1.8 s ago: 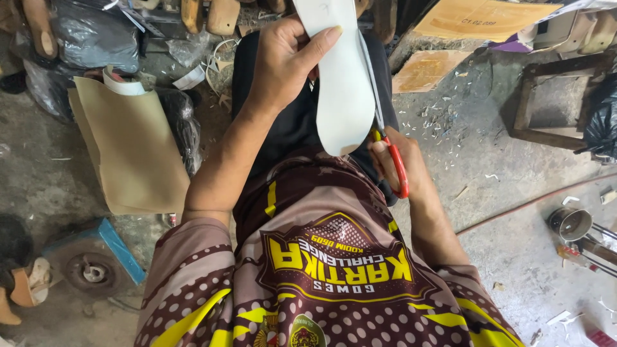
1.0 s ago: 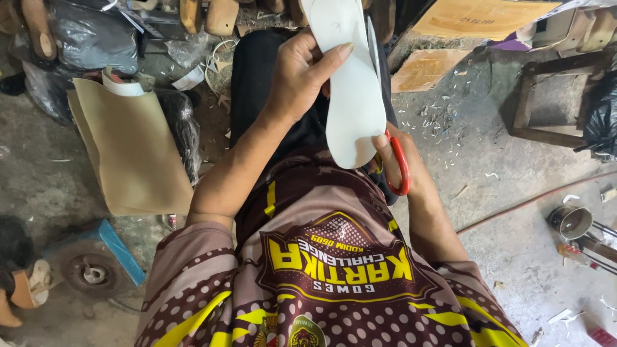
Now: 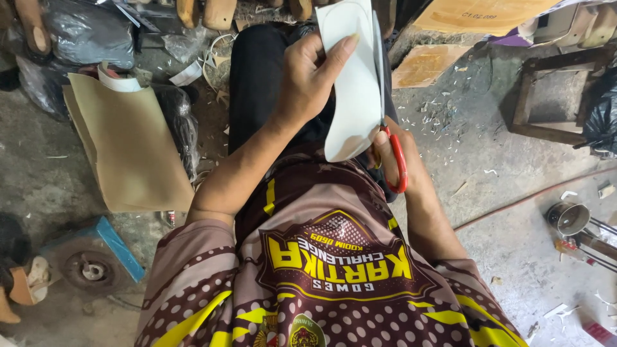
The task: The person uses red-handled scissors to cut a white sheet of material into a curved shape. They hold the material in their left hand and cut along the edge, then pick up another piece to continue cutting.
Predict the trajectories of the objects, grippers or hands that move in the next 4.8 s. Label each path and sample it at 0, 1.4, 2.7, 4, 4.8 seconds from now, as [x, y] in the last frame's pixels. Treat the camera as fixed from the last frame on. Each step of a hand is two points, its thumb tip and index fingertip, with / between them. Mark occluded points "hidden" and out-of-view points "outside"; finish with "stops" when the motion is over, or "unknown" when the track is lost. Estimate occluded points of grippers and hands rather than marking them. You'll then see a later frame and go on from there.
red and yellow handled scissors: [383, 118] [381, 113] [386, 110] [386, 124] [390, 102]
white insole-shaped sheet: [355, 75] [344, 79] [333, 100] [299, 114] [329, 43]
left hand: [353, 43]/[336, 69] [348, 45]/[322, 74] [361, 70]/[325, 86] [344, 91]/[314, 93] [365, 65]/[370, 25]
right hand: [376, 134]/[370, 148] [380, 132]/[368, 142] [387, 137]/[371, 139] [388, 146]/[386, 154] [389, 108]/[364, 130]

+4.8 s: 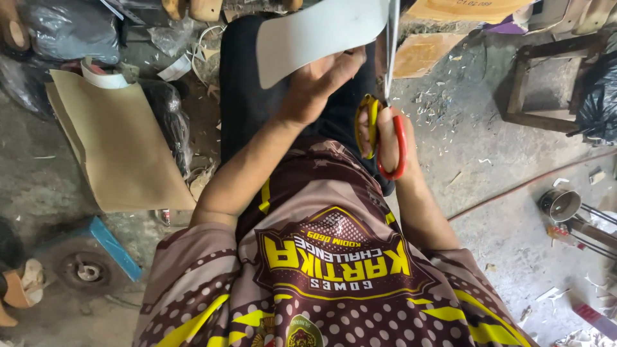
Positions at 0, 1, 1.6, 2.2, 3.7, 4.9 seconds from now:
red and yellow handled scissors: [387, 94] [385, 93] [385, 96] [388, 97] [383, 111] [377, 56]
white insole-shaped sheet: [323, 34] [293, 46] [286, 33] [283, 33] [300, 21] [307, 17]
left hand: [361, 56]/[365, 14] [364, 51]/[363, 36] [356, 50]/[353, 34] [358, 57]/[354, 38] [328, 64]/[341, 14] [329, 74]/[337, 49]
right hand: [386, 101]/[361, 124] [379, 112]/[359, 119] [381, 117]/[365, 126] [387, 120]/[367, 125] [385, 136]/[377, 145] [341, 75]/[353, 95]

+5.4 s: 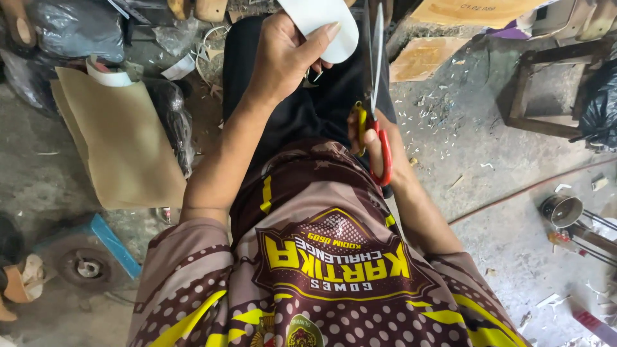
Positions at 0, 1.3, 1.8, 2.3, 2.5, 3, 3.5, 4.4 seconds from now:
red and yellow handled scissors: [373, 101] [405, 73] [362, 79] [335, 112] [402, 84] [386, 47] [333, 82] [369, 84]
white insole-shaped sheet: [313, 12] [331, 16] [345, 1] [369, 26] [342, 18] [356, 9] [321, 2] hidden
left hand: [337, 30]/[338, 31] [349, 60]/[342, 73] [329, 60]/[320, 26] [342, 62]/[343, 55] [325, 43]/[328, 38] [333, 52]/[325, 34] [325, 36]/[334, 31] unknown
right hand: [367, 131]/[349, 123] [375, 94]/[368, 99] [368, 93]/[380, 85] [337, 109]/[351, 104] [374, 92]/[390, 92] [355, 64]/[371, 63] [334, 109]/[348, 86] [357, 104]/[369, 96]

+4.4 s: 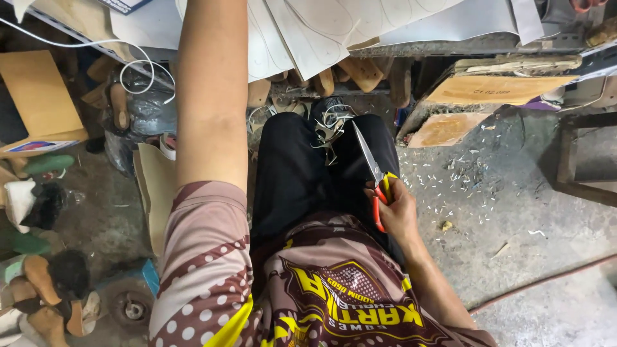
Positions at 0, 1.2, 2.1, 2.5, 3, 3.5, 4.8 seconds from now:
red and yellow handled scissors: [377, 175] [392, 176] [392, 173] [434, 179] [421, 167] [394, 159] [359, 192]
white sheet with traced outline: hidden hidden [362, 165] [409, 166] [396, 154] [358, 133] [305, 127]
right hand: [366, 193]/[377, 185] [377, 189]/[387, 185] [361, 195]/[378, 186] [404, 187]/[418, 192] [395, 179]/[408, 179] [364, 179]/[379, 170] [351, 213]/[343, 208]

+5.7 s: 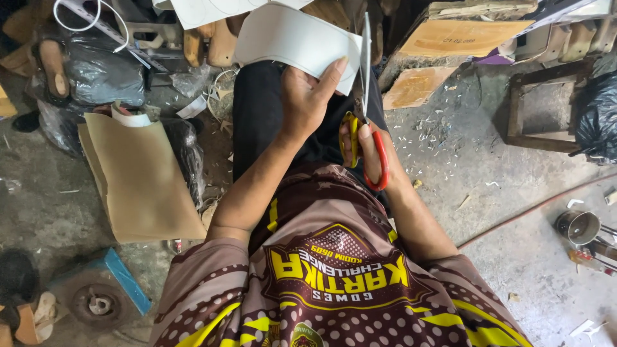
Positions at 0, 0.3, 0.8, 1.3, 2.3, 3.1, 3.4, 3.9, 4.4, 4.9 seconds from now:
red and yellow handled scissors: [364, 108] [367, 108] [365, 113] [363, 118] [365, 129] [364, 130] [362, 134] stops
white sheet with traced outline: [301, 40] [307, 42] [302, 39] [303, 38] [307, 46] [306, 50] [308, 47] [311, 52] [316, 58] [318, 60]
left hand: [345, 64]/[341, 63] [350, 69]/[345, 67] [342, 69]/[336, 66] [335, 73]/[333, 64] [332, 85]/[328, 75] [333, 91]/[330, 84] [311, 59]/[312, 51] [316, 61]/[310, 69] [325, 72]/[324, 73] [329, 79]/[328, 83]
right hand: [363, 124]/[341, 135] [368, 124]/[344, 133] [367, 128]/[348, 141] [364, 135]/[349, 147] [364, 146]/[353, 158] [362, 146]/[354, 160] [361, 148]/[353, 161] stops

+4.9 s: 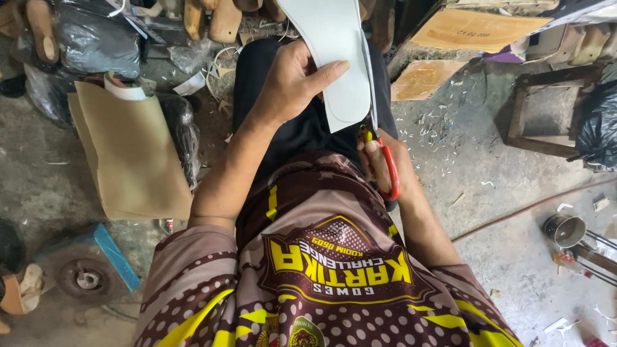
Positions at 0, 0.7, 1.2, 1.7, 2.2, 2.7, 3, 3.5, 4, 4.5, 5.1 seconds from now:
red and yellow handled scissors: [374, 127] [378, 128] [379, 127] [380, 126] [382, 120] [381, 121] [374, 126] [381, 117] stops
white sheet with traced outline: [335, 43] [338, 49] [343, 60] [344, 60] [348, 65] [347, 65] [340, 63] [347, 71] [347, 69] [346, 70] [347, 80]
left hand: [345, 65]/[343, 69] [340, 50]/[334, 61] [346, 62]/[337, 76] [348, 63]/[340, 77] [356, 78]/[351, 87] [355, 81]/[348, 89] [338, 41]/[336, 51] [352, 57]/[346, 72] [346, 50]/[345, 58] [348, 54]/[349, 59] [353, 65]/[351, 75]
right hand: [368, 142]/[358, 152] [373, 143]/[359, 151] [374, 142]/[367, 159] [373, 140]/[371, 163] [374, 136]/[364, 148] [371, 136]/[369, 156] [371, 137]/[368, 163] [378, 134]/[363, 149] [376, 140]/[361, 149] [377, 134]/[365, 156] [381, 137]/[370, 154]

